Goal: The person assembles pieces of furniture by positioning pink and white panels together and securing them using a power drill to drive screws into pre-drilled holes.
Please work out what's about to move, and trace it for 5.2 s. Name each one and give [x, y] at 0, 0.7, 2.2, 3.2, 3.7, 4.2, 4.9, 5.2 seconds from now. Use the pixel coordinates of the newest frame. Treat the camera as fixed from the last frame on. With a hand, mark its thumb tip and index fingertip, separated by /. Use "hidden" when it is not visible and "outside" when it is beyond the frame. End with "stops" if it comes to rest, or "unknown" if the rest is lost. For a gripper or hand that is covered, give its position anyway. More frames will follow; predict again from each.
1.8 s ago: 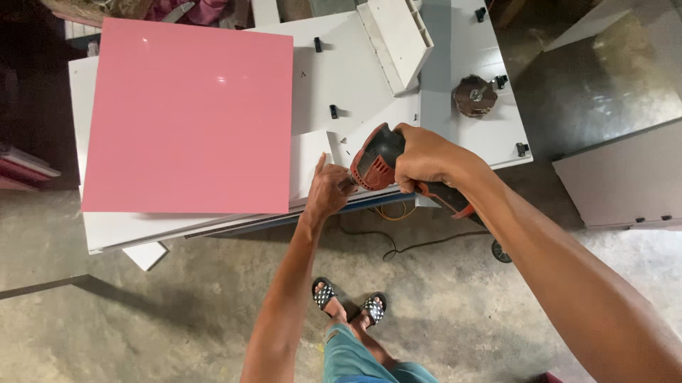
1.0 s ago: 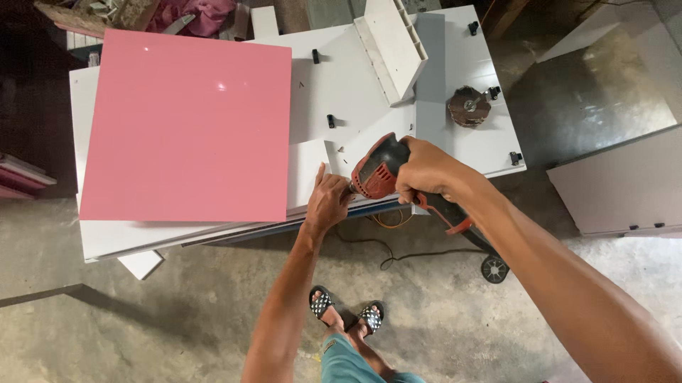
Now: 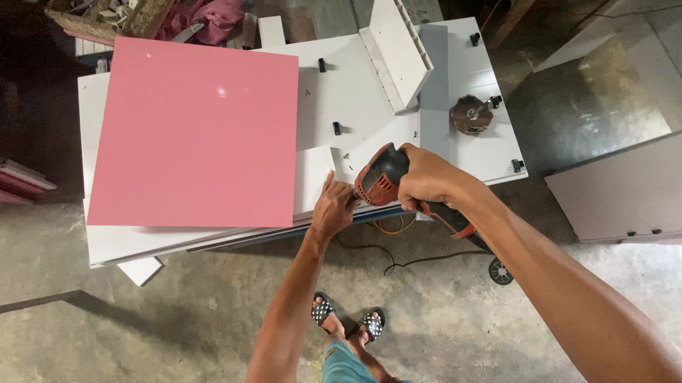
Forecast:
red and black corded power drill: [390, 178] [386, 182] [379, 181] [381, 181] [380, 180] [376, 180] [381, 181] [390, 181]
right hand: [411, 212]/[399, 164] [411, 218]/[393, 171] [402, 219]/[385, 167] [406, 218]/[387, 166] [406, 215]/[384, 167] [402, 211]/[381, 163] [403, 209]/[381, 160] [429, 186]/[380, 164]

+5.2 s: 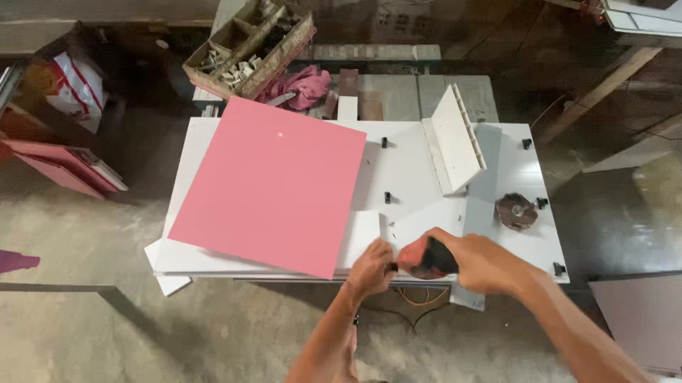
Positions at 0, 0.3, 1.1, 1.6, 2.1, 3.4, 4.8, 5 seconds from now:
red and black corded power drill: [432, 259] [488, 203] [432, 126] [399, 112] [388, 112] [404, 109] [410, 111] [410, 115]
left hand: [393, 275]/[391, 262] [393, 263]/[392, 252] [393, 171]/[381, 148] [394, 173]/[381, 148] [393, 174]/[380, 146] [384, 157]/[382, 147] [385, 155]/[382, 137] [385, 155]/[382, 140]
right hand: [467, 271]/[424, 241] [493, 234]/[477, 188] [416, 144]/[429, 127] [400, 124]/[411, 105] [397, 124]/[397, 99] [402, 122]/[405, 111] [406, 131]/[409, 115] [412, 135]/[413, 120]

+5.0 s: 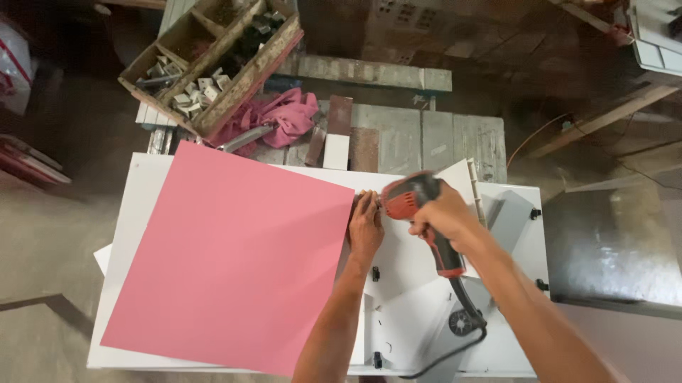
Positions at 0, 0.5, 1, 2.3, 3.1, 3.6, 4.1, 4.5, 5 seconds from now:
red and black corded power drill: [418, 200] [409, 195] [419, 197] [419, 194] [417, 192] [424, 195] [433, 185] [429, 187] [427, 189]
right hand: [418, 231]/[419, 203] [411, 221]/[411, 198] [420, 235]/[420, 196] [418, 225]/[426, 197] [422, 229]/[425, 191] [422, 226]/[427, 192] [427, 221]/[431, 192] stops

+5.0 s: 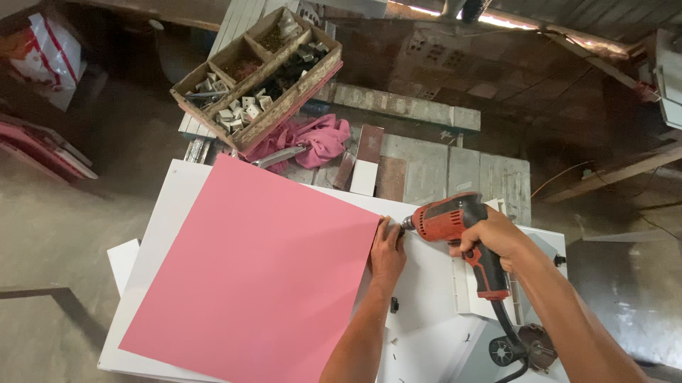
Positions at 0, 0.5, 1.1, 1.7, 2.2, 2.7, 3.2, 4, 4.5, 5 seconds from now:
red and black corded power drill: [456, 223] [441, 217] [437, 215] [444, 217] [456, 227] [467, 232] [466, 229] [523, 323] [496, 266] [478, 256]
right hand: [451, 253]/[454, 225] [437, 248]/[444, 220] [443, 240]/[445, 216] [446, 242]/[449, 219] [451, 259]/[456, 230] [461, 265]/[466, 236] [460, 263]/[466, 235] [517, 345]/[515, 304] [493, 293]/[487, 259] [473, 283]/[469, 252]

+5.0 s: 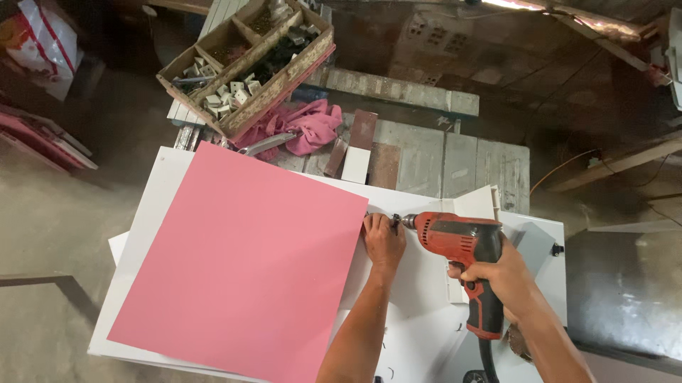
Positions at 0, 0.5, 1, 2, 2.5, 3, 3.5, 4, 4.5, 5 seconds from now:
red and black corded power drill: [469, 245] [476, 238] [470, 227] [461, 225] [449, 217] [444, 208] [436, 201] [429, 201] stops
right hand: [462, 272]/[460, 241] [467, 267]/[464, 237] [452, 256]/[461, 226] [455, 257]/[459, 226] [449, 251]/[452, 211] [440, 238]/[443, 208] [437, 227]/[438, 204] [432, 232]/[435, 208] [439, 232]/[437, 213] [438, 231]/[440, 204]

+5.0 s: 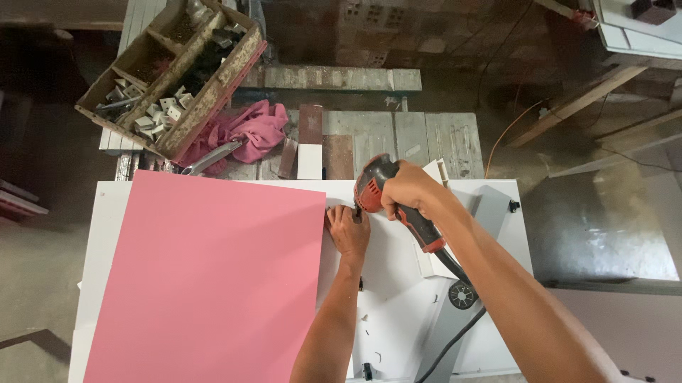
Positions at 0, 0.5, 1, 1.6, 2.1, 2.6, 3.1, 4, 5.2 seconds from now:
red and black corded power drill: [380, 186] [378, 185] [400, 191] [399, 198] [390, 201] [383, 189] [381, 185] [377, 190] [375, 193]
right hand: [393, 214]/[393, 187] [382, 216]/[385, 184] [398, 234]/[403, 196] [400, 236]/[405, 202] [397, 240]/[402, 193] [397, 222]/[394, 186] [398, 216]/[393, 177] [395, 228]/[388, 178] [385, 226]/[384, 185]

